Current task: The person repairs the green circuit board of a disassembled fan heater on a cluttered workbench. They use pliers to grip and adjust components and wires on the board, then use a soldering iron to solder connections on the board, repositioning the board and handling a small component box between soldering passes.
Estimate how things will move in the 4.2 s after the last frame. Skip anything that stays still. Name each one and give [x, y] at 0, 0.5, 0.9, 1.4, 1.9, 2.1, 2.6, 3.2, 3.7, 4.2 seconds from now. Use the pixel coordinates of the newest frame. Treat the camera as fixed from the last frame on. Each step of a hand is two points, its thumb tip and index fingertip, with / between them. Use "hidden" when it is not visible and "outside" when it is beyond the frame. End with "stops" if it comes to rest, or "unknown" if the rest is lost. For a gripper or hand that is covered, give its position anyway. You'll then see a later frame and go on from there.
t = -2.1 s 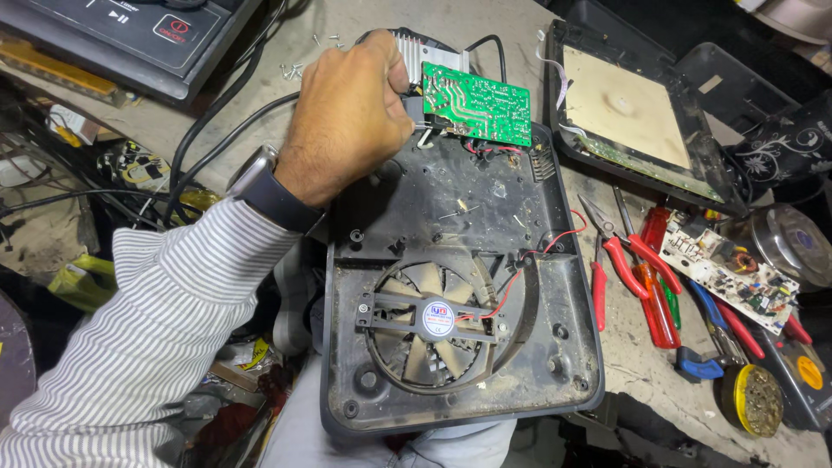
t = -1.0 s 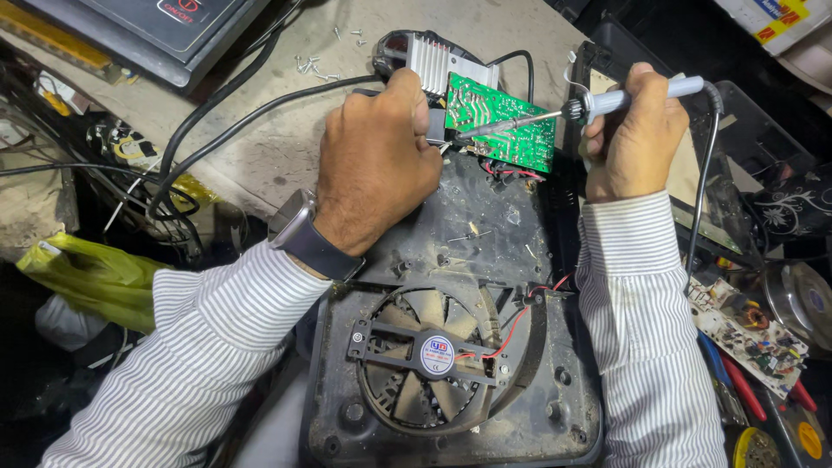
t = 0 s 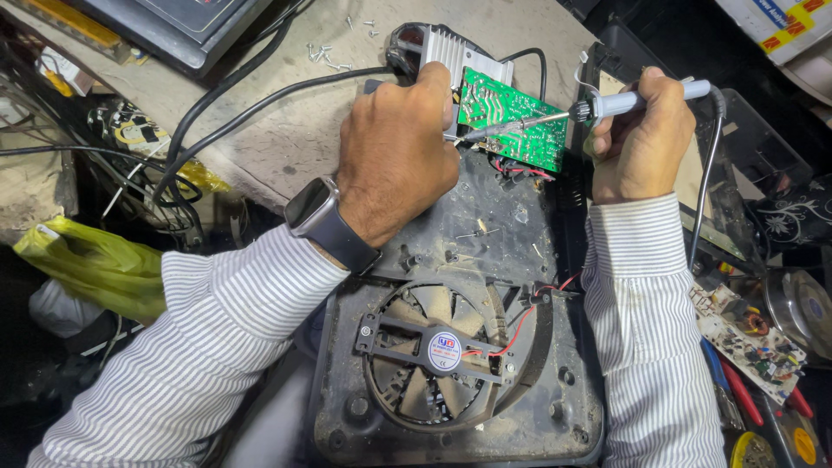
grey-handled soldering iron: [595, 108] [594, 106] [594, 107] [594, 108] [594, 109] [593, 108] [593, 109] [599, 109] [598, 109] [677, 91]
left hand: [431, 131]/[432, 101] [432, 132]/[434, 100] [431, 130]/[437, 103] [437, 134]/[440, 98] [445, 125]/[449, 98] [457, 89]/[427, 72] [445, 77]/[414, 62] [445, 78]/[414, 61] [442, 75]/[413, 60] [361, 26]/[332, 0]
right hand: [659, 71]/[636, 95] [661, 70]/[638, 93] [657, 69]/[637, 96] [656, 71]/[634, 95] [656, 72]/[635, 99] [657, 70]/[636, 97] [657, 71]/[636, 93] [665, 72]/[643, 91] [664, 73]/[643, 93] [764, 63]/[718, 92]

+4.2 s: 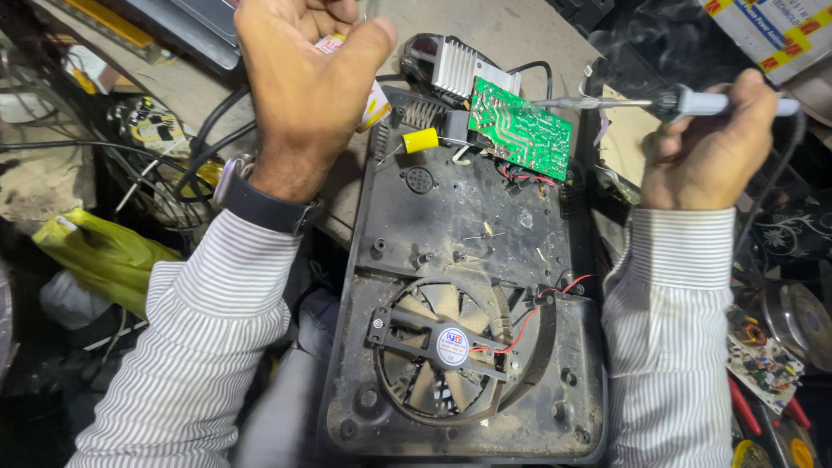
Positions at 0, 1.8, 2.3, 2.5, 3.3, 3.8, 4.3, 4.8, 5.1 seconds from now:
green circuit board: [519, 127] [519, 127] [519, 127] [519, 127] [519, 127] [532, 127] [481, 80] [492, 93] [487, 91]
grey-handled soldering iron: [679, 103] outside outside hidden hidden hidden hidden hidden hidden
small pink and yellow box: [364, 94] [338, 135] [302, 118] stops
yellow capacitor: [420, 140] [420, 140] [416, 137] [414, 137] [419, 133] [423, 135] [468, 123] [514, 112] [503, 115]
left hand: [381, 31]/[355, 7] [341, 143]/[316, 128] [412, 153]/[413, 88] [411, 153]/[411, 84] [406, 129]/[398, 70] [385, 102]/[390, 38] [448, 87]/[454, 98] [479, 112]/[473, 123] [477, 116]/[470, 124]
right hand: [762, 78]/[718, 104] outside outside outside [549, 294]/[568, 299] [429, 169]/[446, 86] [469, 121]/[480, 104] [520, 113]/[515, 94] [484, 124]/[504, 109]

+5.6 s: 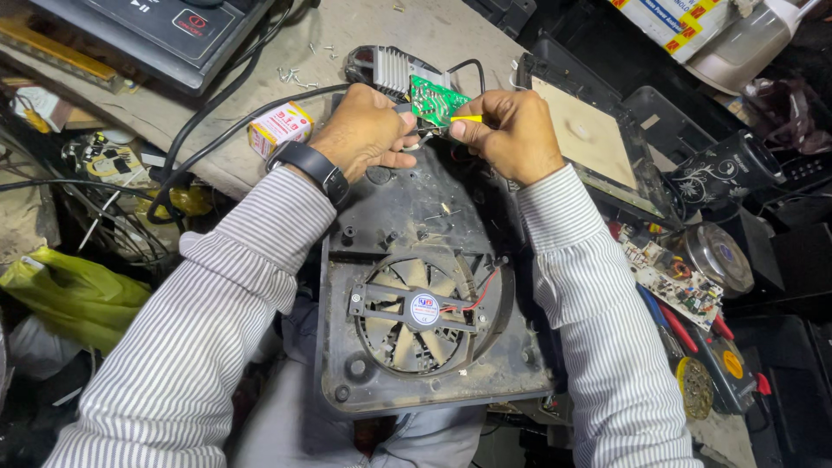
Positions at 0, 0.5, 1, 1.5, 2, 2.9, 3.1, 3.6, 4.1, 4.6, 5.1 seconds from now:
yellow capacitor: [467, 120] [466, 122] [465, 127] [464, 132] [469, 133] [466, 123] [463, 122] [468, 124] [456, 130] [444, 136] [434, 115]
left hand: [414, 115]/[406, 116] [412, 115]/[410, 119] [413, 115]/[413, 119] [413, 117]/[414, 124] [421, 111]/[418, 127] [419, 115]/[416, 123] stops
right hand: [452, 127]/[458, 123] [459, 127]/[460, 122] [459, 127]/[460, 127] [456, 132]/[462, 139] [455, 133]/[463, 140] [436, 127]/[453, 119] [434, 124]/[452, 117] [438, 123]/[458, 115] [468, 134]/[446, 116] [449, 140]/[439, 125] [427, 127]/[425, 108]

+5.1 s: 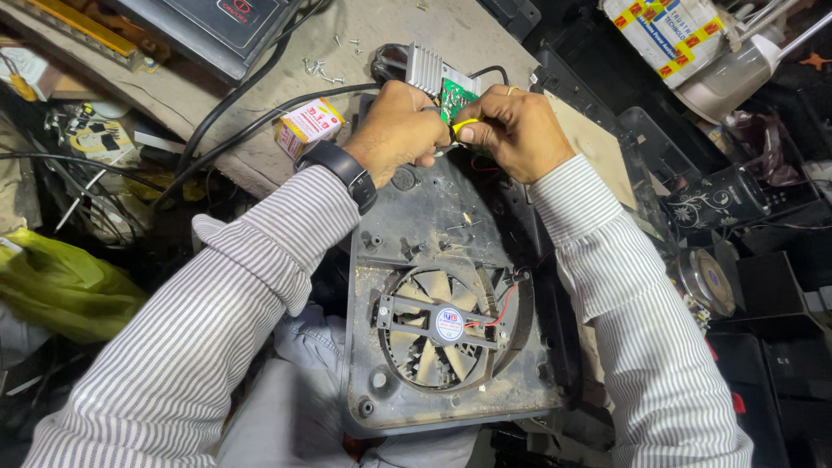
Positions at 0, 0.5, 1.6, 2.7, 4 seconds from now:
green circuit board: [459, 101] [460, 104] [462, 108] [470, 119] [485, 124]
yellow capacitor: [464, 126] [475, 121] hidden [474, 146] [483, 153]
left hand: [447, 136]/[443, 132] [444, 142]/[444, 130] [448, 128]/[434, 121] [448, 132]/[438, 133] [456, 118]/[433, 123]
right hand: [458, 138]/[457, 119] [466, 131]/[479, 117] [472, 132]/[475, 122] [482, 141]/[489, 144] [488, 146]/[488, 149]

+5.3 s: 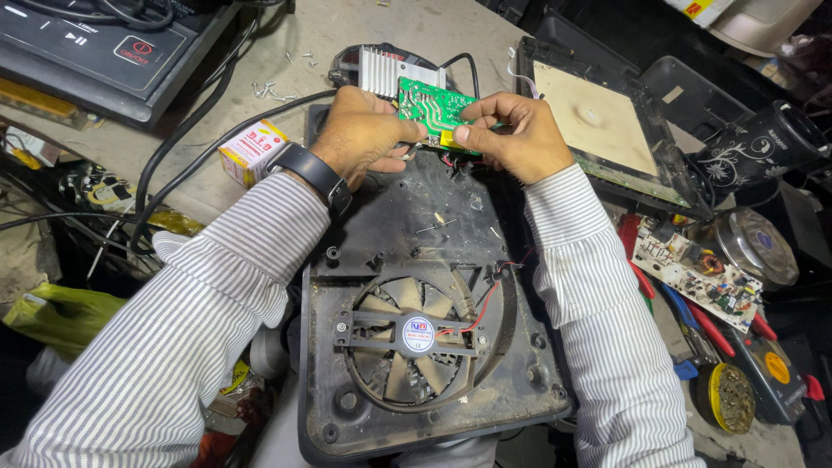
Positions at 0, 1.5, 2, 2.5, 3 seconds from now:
green circuit board: [442, 112] [451, 121] [450, 121] [447, 119] [421, 103]
left hand: [423, 130]/[406, 126] [419, 110]/[412, 116] [410, 115]/[409, 122] [415, 119]/[410, 115] [372, 90]/[391, 90]
right hand: [457, 135]/[462, 122] [680, 167]/[701, 122] [690, 343]/[702, 340] [663, 348]/[680, 339] [685, 371]/[703, 349]

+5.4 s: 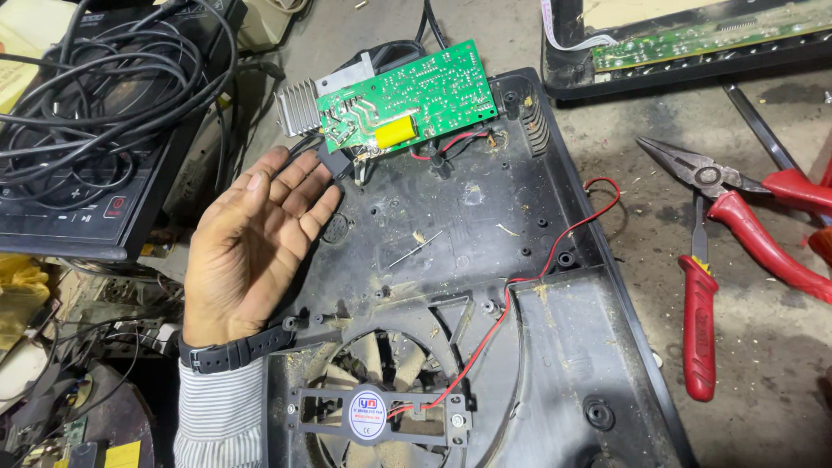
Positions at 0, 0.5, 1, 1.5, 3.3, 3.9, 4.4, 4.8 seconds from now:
green circuit board: [407, 99] [410, 104] [402, 104] [384, 103] stops
blue-handled cutting pliers: outside outside outside outside outside hidden [360, 381] [352, 345]
left hand: [251, 180]/[286, 157] [302, 167]/[317, 148] [282, 174]/[301, 147] [202, 199]/[216, 156] unknown

